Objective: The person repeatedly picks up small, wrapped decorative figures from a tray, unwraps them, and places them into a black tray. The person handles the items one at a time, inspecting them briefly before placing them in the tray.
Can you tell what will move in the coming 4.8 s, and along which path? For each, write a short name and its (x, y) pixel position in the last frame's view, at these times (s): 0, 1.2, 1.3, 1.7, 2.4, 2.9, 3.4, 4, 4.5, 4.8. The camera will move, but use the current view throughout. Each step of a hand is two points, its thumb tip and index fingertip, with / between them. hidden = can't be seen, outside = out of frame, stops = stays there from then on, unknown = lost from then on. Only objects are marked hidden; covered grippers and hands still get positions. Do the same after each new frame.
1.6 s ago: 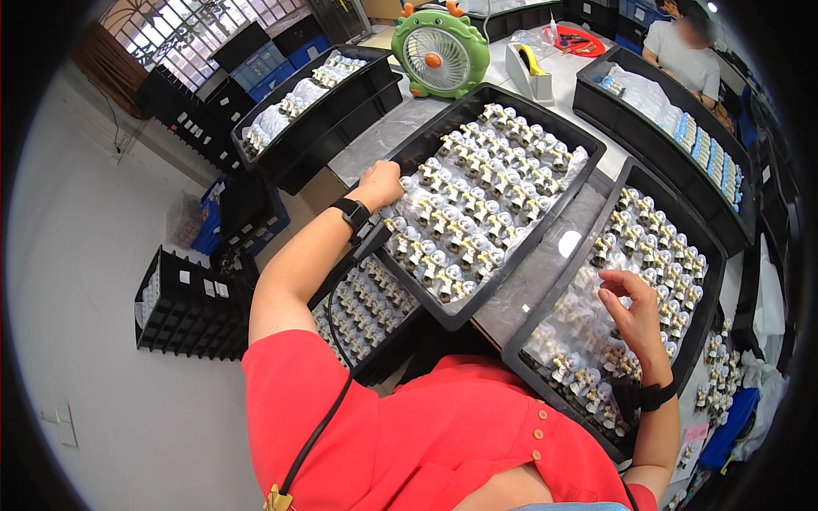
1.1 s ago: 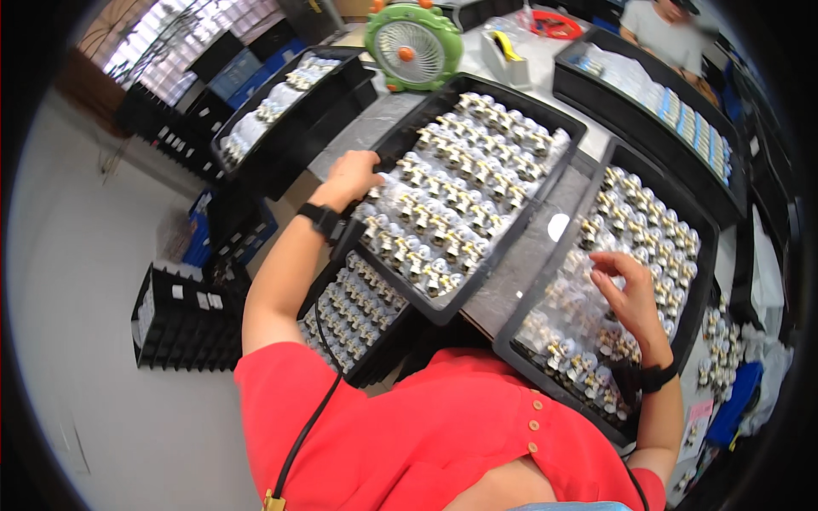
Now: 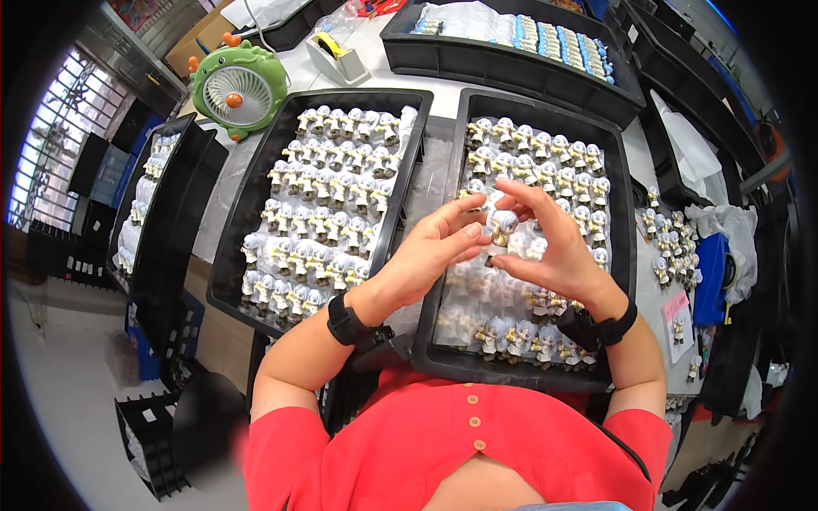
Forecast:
small white and gold figurine: (502, 231) (493, 224) (495, 224) (499, 225) (487, 220) (480, 216) (479, 216) (483, 216) (471, 221) (488, 214)
left hand: (480, 228)/(484, 200) (469, 222)/(479, 191) (467, 220)/(474, 195) (489, 238)/(493, 209) (471, 217)/(493, 199) (463, 213)/(480, 183) (462, 215)/(480, 183) (466, 210)/(481, 180) (473, 222)/(476, 186) (483, 205)/(496, 175)
right hand: (501, 260)/(498, 184) (484, 265)/(503, 168) (485, 264)/(507, 169) (480, 264)/(503, 180) (483, 260)/(503, 168) (486, 254)/(490, 192) (486, 256)/(490, 194) (485, 256)/(494, 192) (483, 259)/(485, 197) (502, 245)/(506, 184)

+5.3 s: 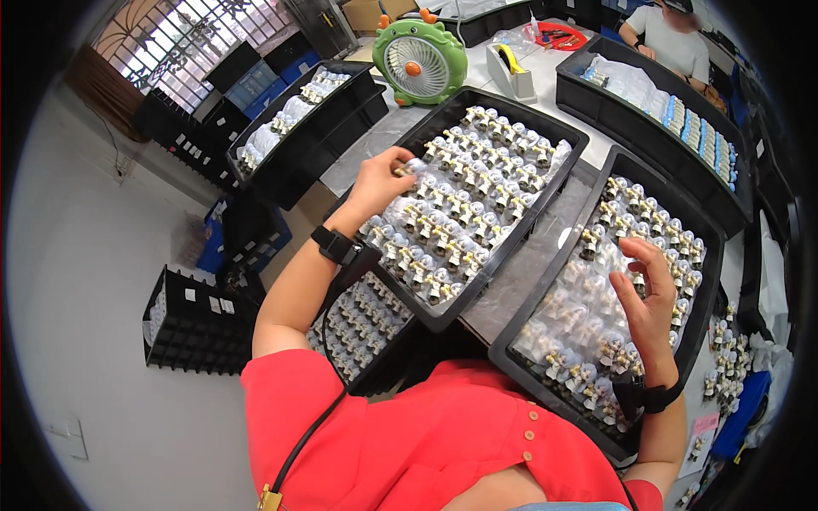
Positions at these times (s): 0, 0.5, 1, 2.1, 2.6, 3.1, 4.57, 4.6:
small white and gold figurine: (412, 174) (401, 194) (398, 200) hidden (420, 210) stops
left hand: (412, 178)/(410, 163) (400, 197)/(398, 182) (399, 209)/(403, 192) (488, 228)/(507, 203) outside outside/(662, 501) outside (356, 478)/outside
right hand: (616, 274)/(625, 244) (614, 274)/(615, 258) (613, 275)/(613, 262) (584, 294)/(587, 279) (583, 290)/(584, 273) (582, 289)/(585, 272) (576, 287)/(579, 270) (574, 286)/(577, 268)

